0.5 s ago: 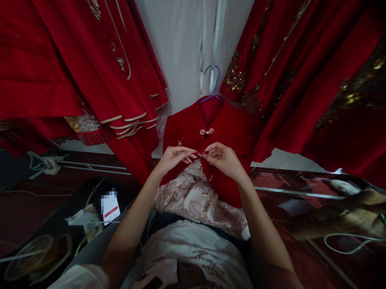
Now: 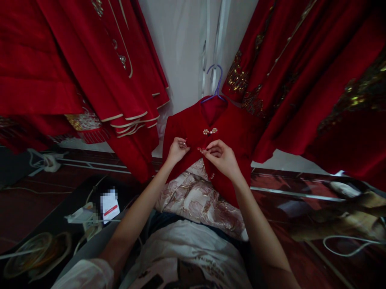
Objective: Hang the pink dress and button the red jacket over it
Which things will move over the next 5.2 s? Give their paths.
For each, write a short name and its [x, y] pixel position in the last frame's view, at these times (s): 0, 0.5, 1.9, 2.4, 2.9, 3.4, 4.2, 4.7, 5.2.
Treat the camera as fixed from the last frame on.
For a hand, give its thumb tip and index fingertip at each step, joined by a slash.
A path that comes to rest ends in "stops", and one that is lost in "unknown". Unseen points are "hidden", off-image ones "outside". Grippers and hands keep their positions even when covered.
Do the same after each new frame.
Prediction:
left hand: [188, 148]/[184, 142] [186, 147]/[185, 142] [177, 176]/[175, 165] [185, 181]/[181, 181] [190, 188]/[194, 187] [182, 169]/[185, 164] [185, 165]/[184, 162] [183, 165]/[183, 163] [181, 161]/[180, 153]
right hand: [204, 152]/[208, 149] [190, 143]/[191, 142] [204, 161]/[203, 157] [201, 167]/[202, 162] [201, 170]/[199, 165] [193, 164]/[192, 162] [189, 160]/[188, 159] [189, 161]/[187, 162] [196, 155]/[194, 153]

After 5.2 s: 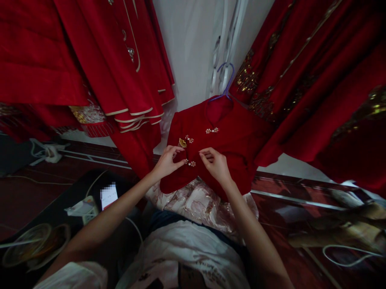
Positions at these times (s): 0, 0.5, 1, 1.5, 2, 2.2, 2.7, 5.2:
red jacket with flower clasps: [212, 144] [211, 145] [210, 145] [211, 145] [212, 145] [212, 146] [215, 147] [224, 121]
left hand: [185, 161]/[184, 152] [190, 167]/[191, 163] [190, 167]/[191, 166] [189, 157]/[191, 152] [190, 141]/[191, 140] [191, 139]/[192, 140] [216, 133]/[216, 130] [186, 120]/[186, 119]
right hand: [202, 155]/[200, 153] [216, 146]/[215, 145] [214, 149]/[212, 147] [215, 149]/[213, 147] [220, 148]/[217, 146] [220, 148]/[218, 146] [224, 148]/[221, 145] unknown

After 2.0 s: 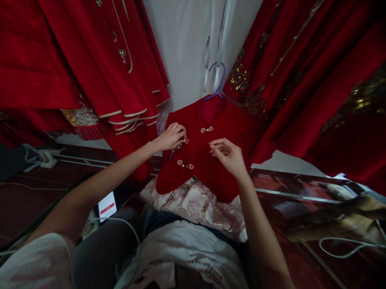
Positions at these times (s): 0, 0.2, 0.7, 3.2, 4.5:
red jacket with flower clasps: [205, 144] [205, 146] [208, 146] [216, 120] [177, 146]
pink brocade dress: [194, 206] [194, 206] [194, 206] [194, 206] [204, 184]
left hand: [185, 141]/[186, 140] [186, 139]/[186, 140] [209, 132]/[210, 130] [180, 120]/[181, 119] [172, 131]/[172, 135]

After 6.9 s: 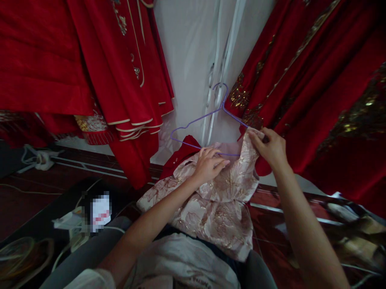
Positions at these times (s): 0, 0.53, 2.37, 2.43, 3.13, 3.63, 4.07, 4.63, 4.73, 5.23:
red jacket with flower clasps: [180, 156] [180, 156] [180, 156] [168, 159] [183, 139] [165, 141] [186, 161] [182, 153] [184, 152] [191, 147]
pink brocade dress: [214, 197] [209, 194] [207, 192] [207, 193] [208, 194] [206, 195] [215, 198] [211, 195] [212, 193] [209, 195]
left hand: [227, 163]/[226, 163] [182, 138]/[182, 141] unknown
right hand: [252, 132]/[257, 138] [257, 130]/[260, 141] [255, 130]/[256, 143] [254, 130]/[257, 143] [255, 129]/[259, 138] [252, 128]/[259, 134] [252, 131]/[257, 139] [239, 126]/[235, 133] [234, 125]/[230, 130] [221, 127]/[225, 131]

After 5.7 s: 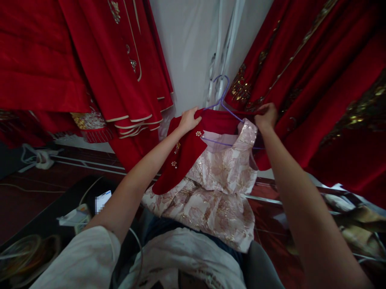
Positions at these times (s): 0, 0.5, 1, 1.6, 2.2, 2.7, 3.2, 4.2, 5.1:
red jacket with flower clasps: [199, 136] [212, 129] [208, 133] [210, 129] [216, 129] [217, 145] [229, 133] [214, 156] [214, 154]
purple clothes hanger: [221, 113] [226, 113] [222, 112] [224, 110] [228, 110] [223, 104] stops
left hand: [200, 117]/[200, 114] [205, 121]/[205, 115] [198, 120]/[197, 114] [207, 114]/[201, 114] [213, 109]/[203, 113] [200, 121]/[201, 112] [178, 113]/[177, 111] [210, 142]/[211, 136] [210, 143]/[211, 138]
right hand: [260, 119]/[260, 110] [299, 123]/[290, 118] [255, 142]/[263, 135] [235, 144]/[231, 148] [246, 136]/[244, 141] [208, 155]/[210, 154] [234, 162]/[241, 165] [217, 145]/[221, 139] [221, 139]/[217, 137]

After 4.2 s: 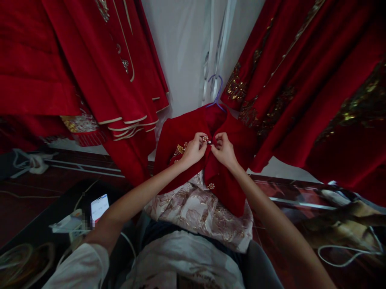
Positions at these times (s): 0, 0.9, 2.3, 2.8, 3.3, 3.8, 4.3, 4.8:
red jacket with flower clasps: [210, 157] [210, 155] [211, 155] [211, 155] [209, 149] [205, 149] stops
left hand: [206, 143]/[206, 136] [206, 144]/[206, 139] [212, 144]/[211, 144] [210, 142]/[211, 143] [199, 164]/[206, 157] [176, 163]/[178, 153] [185, 155]/[181, 144] [185, 153]/[184, 147]
right hand: [212, 145]/[216, 139] [216, 140]/[212, 137] [214, 142]/[215, 135] [216, 144]/[217, 138] [228, 156]/[230, 152] [217, 168]/[218, 156] [212, 165]/[214, 158] [209, 155]/[211, 153]

